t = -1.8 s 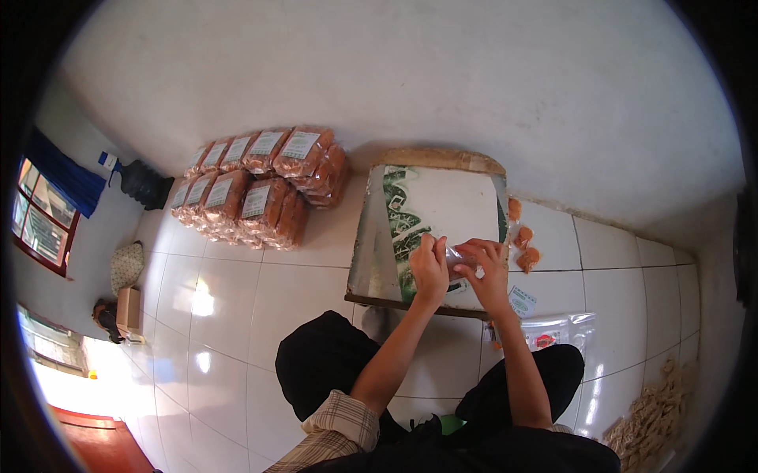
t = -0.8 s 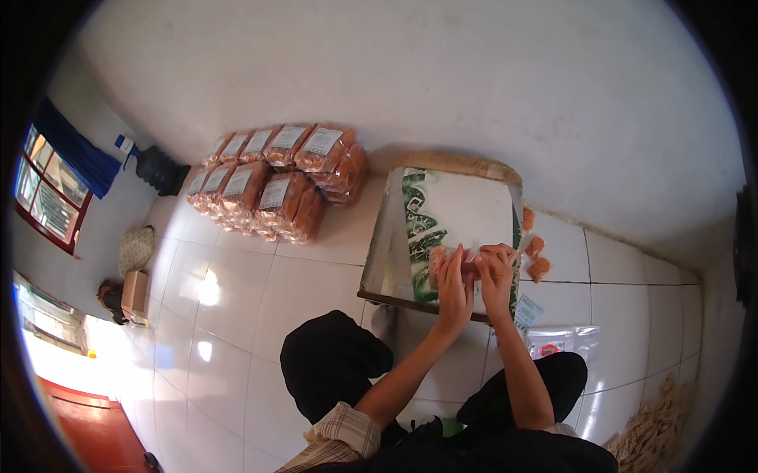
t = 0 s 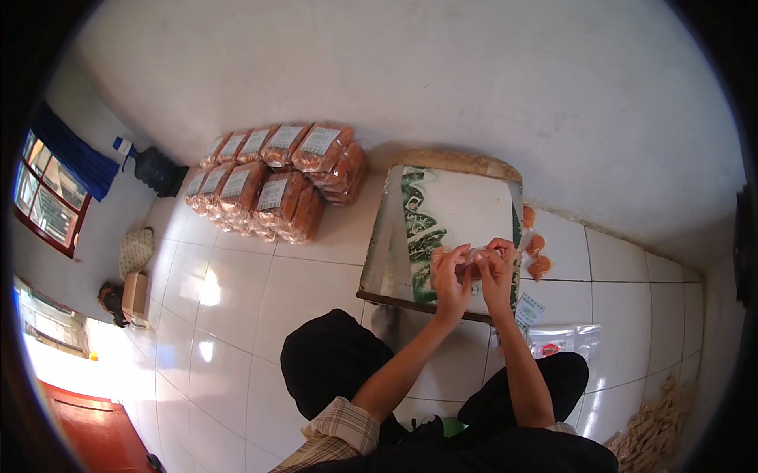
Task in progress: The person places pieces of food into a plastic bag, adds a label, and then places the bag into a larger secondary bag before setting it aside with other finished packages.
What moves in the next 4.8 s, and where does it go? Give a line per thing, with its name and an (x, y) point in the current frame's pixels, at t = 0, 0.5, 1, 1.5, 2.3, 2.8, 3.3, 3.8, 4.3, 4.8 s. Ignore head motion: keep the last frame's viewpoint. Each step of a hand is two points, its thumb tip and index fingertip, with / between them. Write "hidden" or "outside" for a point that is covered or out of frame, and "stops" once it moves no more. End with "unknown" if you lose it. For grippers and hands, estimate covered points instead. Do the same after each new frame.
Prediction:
left hand: (469, 265)/(464, 247) (464, 247)/(461, 238) (464, 265)/(465, 258) (466, 276)/(467, 257) (466, 274)/(467, 265) (468, 282)/(460, 249) (471, 276)/(457, 254) (474, 263)/(467, 247) (474, 258)/(470, 254) (477, 253)/(472, 244)
right hand: (475, 259)/(475, 256) (482, 253)/(485, 240) (476, 270)/(483, 256) (482, 276)/(480, 270) (479, 277)/(482, 259) (479, 271)/(486, 251) (478, 264)/(480, 245) (486, 276)/(495, 261) (485, 265)/(494, 247) (486, 254)/(490, 249)

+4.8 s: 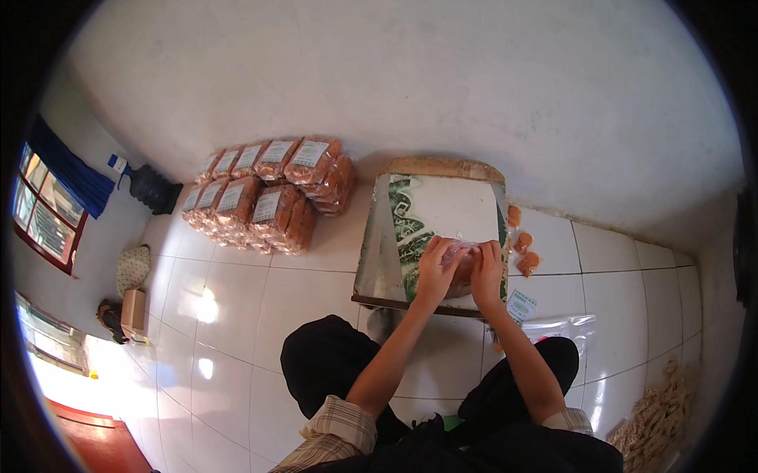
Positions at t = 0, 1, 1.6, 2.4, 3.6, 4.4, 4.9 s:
left hand: (462, 249)/(457, 241) (457, 269)/(448, 261) (457, 275)/(439, 252) (464, 257)/(456, 253) (458, 264)/(449, 261) (458, 251)/(456, 258) (460, 260)/(456, 259)
right hand: (472, 250)/(475, 245) (479, 252)/(481, 251) (480, 254)/(482, 250) (468, 267)/(478, 251) (474, 244)/(476, 244) (471, 279)/(479, 254) (464, 274)/(466, 261)

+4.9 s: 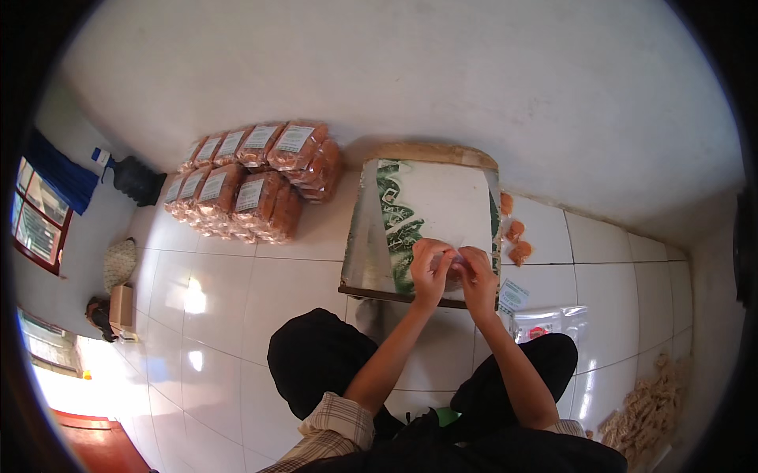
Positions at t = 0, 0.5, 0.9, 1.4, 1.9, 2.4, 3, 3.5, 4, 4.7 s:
left hand: (454, 250)/(449, 250) (458, 250)/(447, 241) (456, 252)/(446, 259) (445, 258)/(438, 270) (440, 249)/(435, 259) (459, 285)/(447, 257) (453, 267)/(438, 242) (453, 252)/(446, 232) (453, 262)/(446, 268) (450, 272)/(444, 258)
right hand: (458, 265)/(460, 252) (462, 264)/(462, 258) (461, 270)/(461, 262) (456, 276)/(458, 268) (459, 268)/(460, 264) (461, 258)/(462, 258) (458, 259)/(457, 259) (459, 247)/(465, 236) (469, 266)/(467, 258) (469, 263)/(468, 256)

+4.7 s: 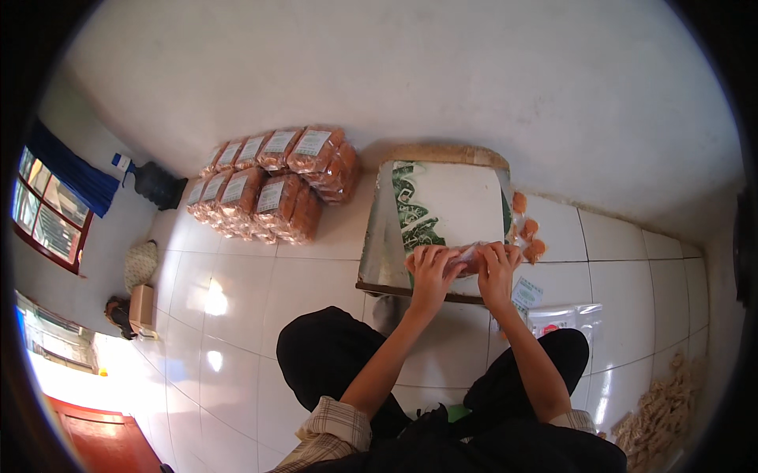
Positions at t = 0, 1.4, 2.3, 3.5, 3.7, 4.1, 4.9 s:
left hand: (463, 266)/(457, 252) (462, 258)/(461, 250) (462, 262)/(461, 259) (468, 238)/(468, 237) (467, 243)/(465, 242) (470, 255)/(465, 254) (464, 246)/(456, 253)
right hand: (481, 258)/(480, 251) (473, 244)/(475, 241) (482, 263)/(479, 256) (481, 237)/(482, 237) (483, 241)/(484, 243) (481, 256)/(482, 247) (479, 260)/(479, 249)

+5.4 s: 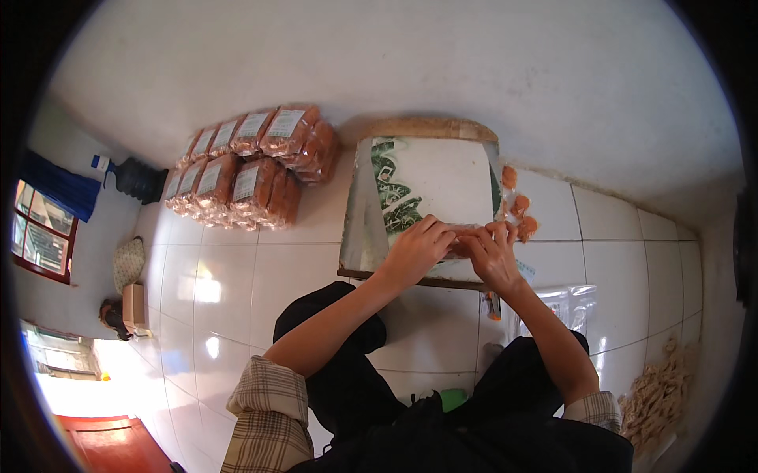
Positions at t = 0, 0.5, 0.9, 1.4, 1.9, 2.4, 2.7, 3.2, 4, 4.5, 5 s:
clear labeled bag of orange snacks: (458, 241) (460, 243) (462, 245) (458, 241) (473, 214) (462, 224) (460, 223) (453, 229) (466, 224) stops
small orange and metal stapler: (493, 306) (493, 306) (493, 306) (493, 306) (493, 306) (493, 306) (493, 306) (494, 303) (481, 287) stops
left hand: (446, 247)/(452, 236) (449, 250)/(452, 239) (450, 251)/(457, 239) (450, 241)/(450, 232) (467, 229)/(468, 221) (459, 258)/(458, 261) (458, 259)/(457, 257) (456, 264)/(454, 263) (471, 257)/(471, 254) stops
right hand: (471, 247)/(466, 238) (464, 248)/(465, 234) (465, 250)/(468, 242) (465, 242)/(466, 235) (481, 229)/(480, 221) (476, 266)/(472, 259) (491, 265)/(488, 258) (487, 308)/(503, 295) (482, 262)/(473, 269) (480, 253)/(474, 258) (476, 256)/(473, 260)

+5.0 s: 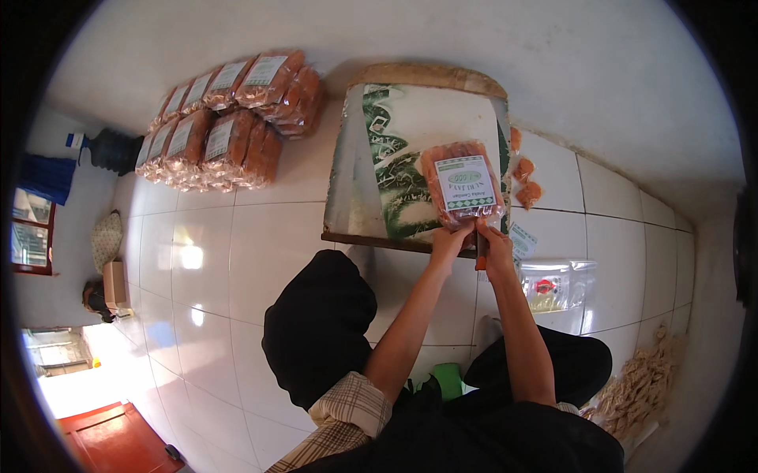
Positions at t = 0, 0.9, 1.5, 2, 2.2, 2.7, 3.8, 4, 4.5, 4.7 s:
clear labeled bag of orange snacks: (463, 184) (460, 181) (455, 181) (451, 181) (458, 188) (468, 183) (469, 169) (470, 171) (462, 204) (417, 158)
small orange and metal stapler: (481, 250) (476, 248) (518, 265) (507, 271) stops
left hand: (472, 222)/(470, 224) (471, 219)/(470, 218) (460, 219)/(460, 216) (453, 222)/(453, 224) (452, 216)/(453, 220) (463, 189)/(455, 177) (463, 163)/(462, 157) (462, 173)/(461, 164) (444, 183)/(434, 181) (386, 157)/(372, 149)
right hand: (478, 221)/(473, 225) (475, 222)/(471, 224) (522, 238)/(521, 239) (502, 241)/(517, 235) (476, 234)/(483, 222) (475, 188)/(478, 181) (480, 168)/(478, 155) (483, 165)/(482, 153) (480, 184)/(476, 180) (444, 148)/(456, 122)

